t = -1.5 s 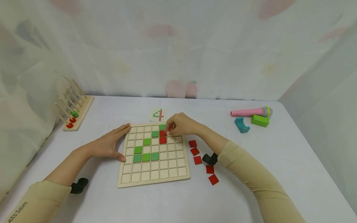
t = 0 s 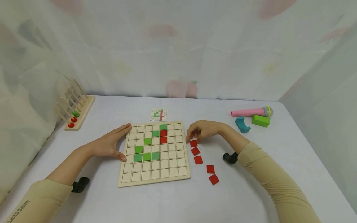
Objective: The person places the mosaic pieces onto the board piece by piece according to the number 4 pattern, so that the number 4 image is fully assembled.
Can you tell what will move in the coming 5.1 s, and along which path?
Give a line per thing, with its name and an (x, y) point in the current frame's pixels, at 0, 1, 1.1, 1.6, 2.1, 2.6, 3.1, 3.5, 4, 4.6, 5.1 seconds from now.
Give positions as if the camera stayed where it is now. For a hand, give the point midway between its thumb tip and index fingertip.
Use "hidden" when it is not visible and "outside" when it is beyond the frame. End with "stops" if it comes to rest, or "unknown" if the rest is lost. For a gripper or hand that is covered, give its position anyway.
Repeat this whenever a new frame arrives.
red square mosaic tile: (194, 144) (193, 144) (193, 142) (195, 140) (187, 134) (174, 137) (165, 143) (164, 145) stops
right hand: (189, 143) (190, 145) (190, 144) (190, 139) (182, 134) (170, 136) (161, 141) (160, 143) (160, 145) (161, 143) (173, 139)

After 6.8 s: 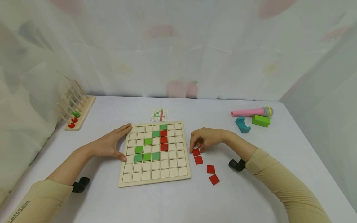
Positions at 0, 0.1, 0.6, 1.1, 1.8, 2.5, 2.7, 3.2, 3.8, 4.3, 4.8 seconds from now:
red square mosaic tile: (196, 152) (196, 152) (196, 148) (184, 145) (168, 148) (164, 154) stops
right hand: (192, 153) (192, 153) (192, 148) (179, 145) (163, 147) (160, 152) (160, 153) (160, 154) (168, 146) (187, 151) (194, 157)

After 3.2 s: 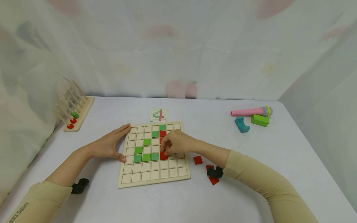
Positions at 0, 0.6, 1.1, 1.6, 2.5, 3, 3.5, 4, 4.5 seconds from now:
red square mosaic tile: (198, 160) (198, 160) (198, 160) (198, 160) (199, 160) (199, 160) (198, 154) (191, 150) (178, 150)
right hand: (160, 155) (167, 146) (186, 152) (193, 158) (194, 163) (194, 163) (194, 156) (186, 151) (174, 149)

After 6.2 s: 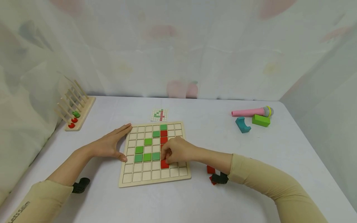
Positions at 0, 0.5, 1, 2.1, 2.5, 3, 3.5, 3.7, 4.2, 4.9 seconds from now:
red square mosaic tile: (211, 170) (211, 170) (211, 170) (211, 170) (211, 169) (210, 169) (207, 162) (205, 160) (191, 156) (171, 163)
right hand: (161, 162) (169, 154) (188, 159) (207, 171) (207, 172) (206, 170) (203, 164) (201, 162) (185, 156) (167, 161)

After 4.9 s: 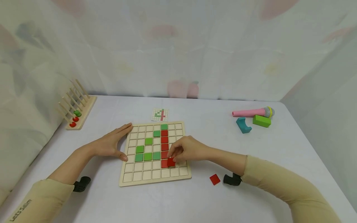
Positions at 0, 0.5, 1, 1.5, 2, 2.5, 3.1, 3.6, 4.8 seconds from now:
red square mosaic tile: (171, 162) (166, 171) stops
red square mosaic tile: (215, 180) (215, 180) (215, 180) (215, 180) (215, 180) (215, 180) (215, 180) (215, 180) (207, 169)
right hand: (168, 161) (163, 169) (163, 171) (163, 170) (178, 165) (198, 170) (209, 178) (210, 181) (202, 171)

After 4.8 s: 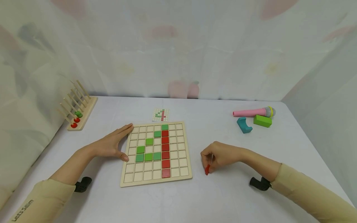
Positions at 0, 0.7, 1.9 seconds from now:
red square mosaic tile: (208, 170) (185, 155) hidden
right hand: (203, 171) (181, 156) unknown

